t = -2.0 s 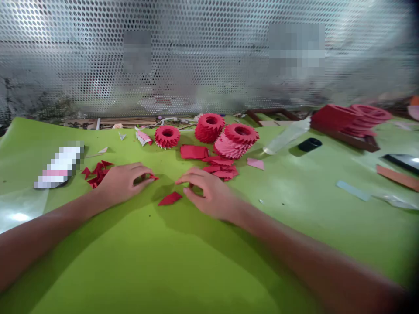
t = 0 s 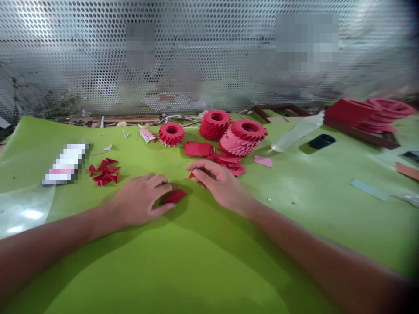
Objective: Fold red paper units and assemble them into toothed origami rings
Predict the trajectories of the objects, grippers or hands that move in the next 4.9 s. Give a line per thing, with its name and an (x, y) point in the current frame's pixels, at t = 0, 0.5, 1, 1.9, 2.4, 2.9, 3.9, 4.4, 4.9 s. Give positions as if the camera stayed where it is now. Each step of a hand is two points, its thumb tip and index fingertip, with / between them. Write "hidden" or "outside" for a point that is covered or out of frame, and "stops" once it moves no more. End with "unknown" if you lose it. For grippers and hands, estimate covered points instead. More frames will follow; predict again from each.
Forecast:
red interlocked paper strip: (175, 197) (174, 194) (172, 188) (164, 182) (163, 177) (163, 182) (164, 191) (163, 192) (160, 189)
small red folded paper unit: (193, 175) (186, 174) (185, 178) (184, 184) (183, 182) (187, 176) (187, 178) (187, 179) (183, 185)
left hand: (174, 203)/(172, 188) (171, 198)/(175, 193) (174, 191)/(168, 191) (165, 176)/(161, 190) (163, 174)/(161, 186) unknown
right hand: (193, 170)/(188, 171) (186, 175)/(184, 172) (185, 180)/(185, 179) (184, 185)/(183, 184) (186, 183)/(180, 179) (189, 179)/(186, 177) (188, 181)/(182, 176) (188, 182)/(182, 176) (186, 186)/(180, 182)

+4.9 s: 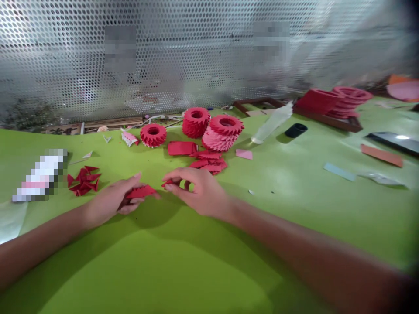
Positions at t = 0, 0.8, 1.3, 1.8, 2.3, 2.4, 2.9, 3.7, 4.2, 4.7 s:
left hand: (143, 175)/(138, 203) (141, 172)/(148, 202) (143, 173)/(144, 205) (142, 173)/(144, 206) (147, 179)/(137, 207) (149, 184)/(137, 207) (143, 173)/(154, 208) (142, 173)/(155, 208) stops

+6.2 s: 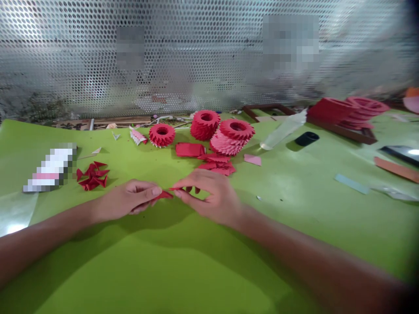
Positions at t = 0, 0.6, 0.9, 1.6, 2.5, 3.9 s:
small red folded paper unit: (175, 188) (171, 196) (170, 196) (170, 195) (169, 198) (169, 190)
left hand: (162, 190)/(151, 208) (162, 196)/(166, 201) (164, 194)/(165, 201) (163, 195)/(166, 200) (168, 201)/(170, 202) (166, 188)/(159, 206)
right hand: (177, 190)/(171, 190) (177, 198)/(171, 199) (177, 197)/(172, 198) (177, 198)/(172, 197) (175, 198)/(173, 197) (168, 194)/(167, 192)

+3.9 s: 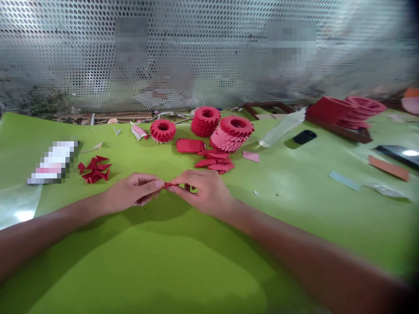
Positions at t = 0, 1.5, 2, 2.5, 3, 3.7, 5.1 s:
red folded paper triangle: hidden (101, 163) (174, 172) stops
red folded paper triangle: hidden hidden (109, 161) (109, 161) (108, 160) hidden (177, 165)
left hand: (168, 182)/(160, 200) (166, 226)/(169, 222) (166, 223)/(170, 221) (166, 223)/(173, 220) (166, 223)/(174, 219) (163, 221)/(168, 223) (164, 219)/(170, 220)
right hand: (169, 189)/(169, 187) (108, 171)/(103, 162) (132, 154)/(132, 152) (116, 158)/(103, 154) (110, 160)/(103, 162) (121, 163)/(122, 144) (143, 139)/(138, 140)

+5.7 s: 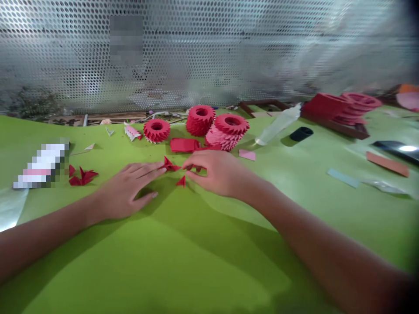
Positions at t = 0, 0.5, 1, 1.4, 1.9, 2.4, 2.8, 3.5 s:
red folded paper triangle: (154, 166) (154, 166) (153, 171) (152, 182) (145, 186) (146, 183) (146, 185) (153, 181)
red folded paper triangle: (181, 181) (181, 181) (181, 181) (181, 181) (175, 198) (173, 186) (169, 178) (178, 175)
left hand: (156, 192)/(166, 168) (152, 183)/(151, 159) (151, 184)/(155, 170) (149, 182)/(153, 177) (152, 186)/(152, 186) (154, 188)/(149, 189) (159, 191)/(153, 191) (151, 189)/(153, 181)
right hand: (187, 171)/(183, 169) (194, 183)/(180, 179) (193, 185)/(181, 183) (180, 188)/(177, 187) (178, 201)/(170, 198) (174, 191)/(164, 191) (173, 182)/(165, 181) (175, 179)/(165, 177)

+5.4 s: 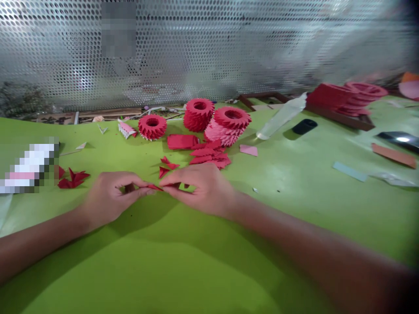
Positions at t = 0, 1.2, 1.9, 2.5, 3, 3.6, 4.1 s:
red folded paper triangle: (158, 188) (158, 187) (162, 178) (157, 182) (156, 184) (155, 187) (156, 189)
left hand: (152, 189)/(151, 192) (149, 192)/(153, 192) (149, 183)/(149, 181) (151, 189)/(154, 184) (147, 186)/(144, 189) (149, 189)/(145, 196) (155, 195)/(157, 181)
right hand: (164, 187)/(158, 188) (167, 186)/(161, 185) (162, 186)/(161, 178) (161, 184)/(161, 187) (162, 184)/(174, 194) (158, 188)/(171, 199) (159, 190)/(168, 200)

